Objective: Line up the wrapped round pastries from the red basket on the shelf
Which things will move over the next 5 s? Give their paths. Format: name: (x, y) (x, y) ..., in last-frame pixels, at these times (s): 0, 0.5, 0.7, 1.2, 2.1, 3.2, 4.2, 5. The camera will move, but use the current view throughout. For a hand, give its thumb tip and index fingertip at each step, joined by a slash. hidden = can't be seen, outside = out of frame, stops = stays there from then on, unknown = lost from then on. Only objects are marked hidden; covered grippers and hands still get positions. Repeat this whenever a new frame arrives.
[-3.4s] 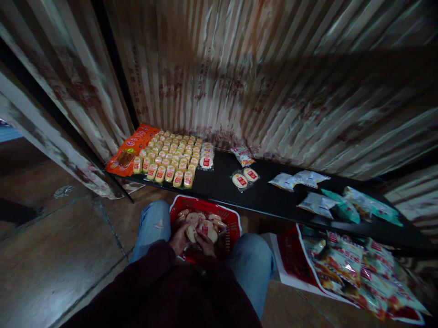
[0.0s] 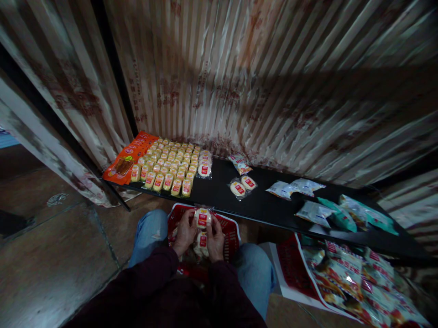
wrapped round pastry with red label: (203, 219) (205, 207) (206, 204) (209, 194) (208, 188) (206, 180) (204, 176) (204, 176)
left hand: (195, 219)/(196, 213) (196, 212)/(199, 203) (197, 209)/(200, 201) (201, 204)/(205, 195) (204, 203)/(206, 188) (203, 195)/(203, 182) (203, 189)/(205, 178) (203, 188)/(205, 178)
right hand: (209, 223)/(211, 216) (212, 213)/(212, 206) (213, 208)/(214, 203) (214, 199)/(216, 195) (213, 192)/(214, 189) (212, 186)/(212, 183) (210, 182)/(210, 180) (210, 182)/(212, 177)

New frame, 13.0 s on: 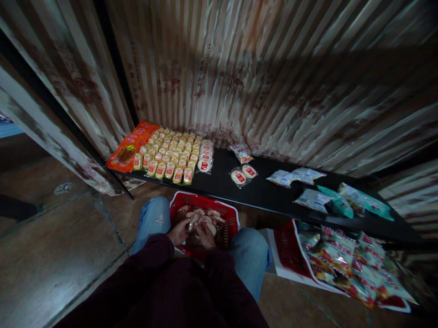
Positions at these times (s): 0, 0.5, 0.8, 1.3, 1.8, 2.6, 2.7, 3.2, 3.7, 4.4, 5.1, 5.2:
wrapped round pastry with red label: (196, 221) (196, 222) (196, 220) (199, 217) (202, 207) (205, 194) (206, 192) (206, 184) (207, 179) (205, 174) (204, 170) (203, 171)
left hand: (195, 219)/(197, 220) (195, 220)/(194, 221) (195, 225)/(193, 219) (196, 220)/(194, 216) (197, 211)/(194, 207) (193, 199)/(197, 196) (193, 197)/(198, 192) (194, 194)/(200, 187) (198, 190)/(203, 183) (202, 190)/(206, 180) (205, 183)/(211, 177) (205, 183)/(210, 177)

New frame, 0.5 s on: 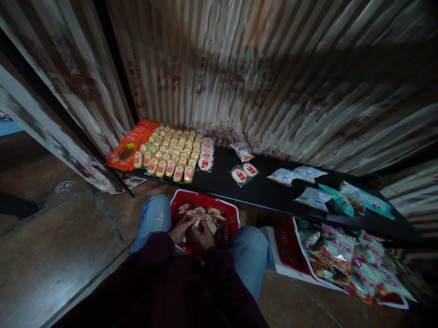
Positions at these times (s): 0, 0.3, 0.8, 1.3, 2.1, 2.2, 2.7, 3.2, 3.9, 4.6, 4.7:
wrapped round pastry with red label: (196, 220) (197, 218) (200, 215) (202, 205) (206, 192) (207, 190) (207, 183) (208, 177) (206, 172) (205, 169) (204, 169)
left hand: (195, 218)/(194, 219) (196, 223)/(194, 217) (197, 218)/(195, 214) (198, 210)/(195, 205) (194, 197)/(198, 194) (194, 195)/(198, 191) (195, 192)/(200, 185) (199, 188)/(204, 181) (203, 188)/(207, 178) (206, 182)/(212, 175) (206, 181)/(211, 175)

